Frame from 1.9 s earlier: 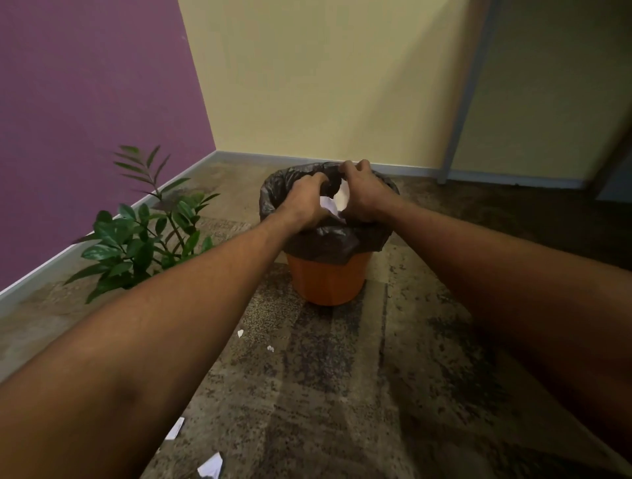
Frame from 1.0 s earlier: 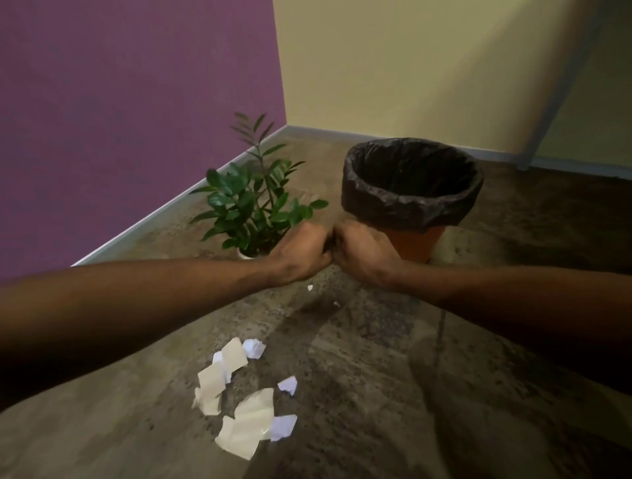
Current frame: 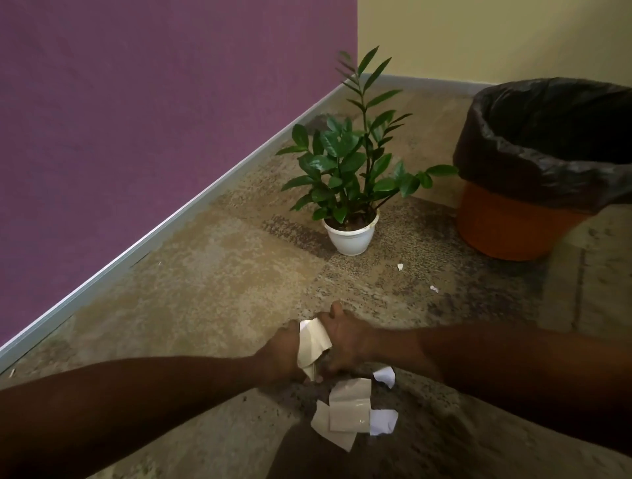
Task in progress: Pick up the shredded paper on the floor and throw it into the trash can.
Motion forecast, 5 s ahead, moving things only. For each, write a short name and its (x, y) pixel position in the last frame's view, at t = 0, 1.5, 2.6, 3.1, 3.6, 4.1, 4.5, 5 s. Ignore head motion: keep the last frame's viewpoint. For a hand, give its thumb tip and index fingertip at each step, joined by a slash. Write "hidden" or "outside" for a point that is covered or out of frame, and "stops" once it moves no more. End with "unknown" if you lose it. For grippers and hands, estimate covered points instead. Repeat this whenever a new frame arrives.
bunch of torn cream and white paper scraps: (312, 344) (548, 93) hidden hidden hidden hidden hidden hidden
left hand: (309, 374)/(298, 330) (410, 273)/(410, 246) (437, 301)/(437, 302) (563, 195)/(577, 189) (562, 123)/(571, 117) (516, 159)/(519, 158) (402, 293)/(400, 291) (349, 451)/(345, 359)
right hand: (323, 381)/(321, 323) (576, 108)/(584, 91) (586, 135)/(574, 124) (602, 135)/(601, 130) (609, 139)/(605, 135) (525, 188)/(522, 178) (416, 301)/(416, 295) (384, 438)/(366, 361)

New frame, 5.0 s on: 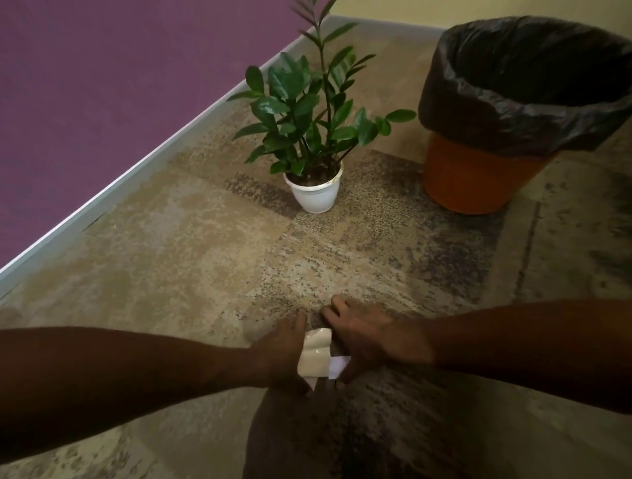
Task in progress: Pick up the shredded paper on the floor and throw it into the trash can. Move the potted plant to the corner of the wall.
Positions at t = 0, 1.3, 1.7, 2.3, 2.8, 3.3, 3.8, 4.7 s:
bunch of large cream and small white paper pieces: (319, 358) (357, 281) (370, 266) (426, 145) outside (559, 52) (537, 91) hidden
left hand: (308, 394)/(307, 313) (344, 351)/(340, 316) (346, 288)/(346, 287) (415, 136)/(421, 131) (498, 98)/(503, 87) (484, 143)/(509, 90) (444, 186)/(459, 146) (298, 197)/(296, 179)
right hand: (341, 381)/(327, 313) (369, 280)/(364, 267) (378, 258)/(371, 246) (427, 148)/(429, 130) outside (593, 35)/(583, 17) (572, 21)/(569, 22) (343, 197)/(339, 183)

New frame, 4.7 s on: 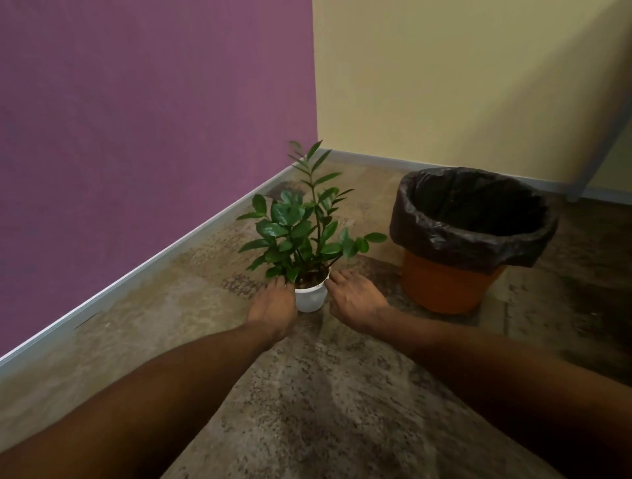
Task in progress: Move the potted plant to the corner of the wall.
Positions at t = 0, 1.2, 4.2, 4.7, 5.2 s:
green plant in white pot: (307, 242) (303, 241) hidden (325, 125) (326, 125)
right hand: (333, 300)/(329, 286) (323, 299)/(315, 287) unknown

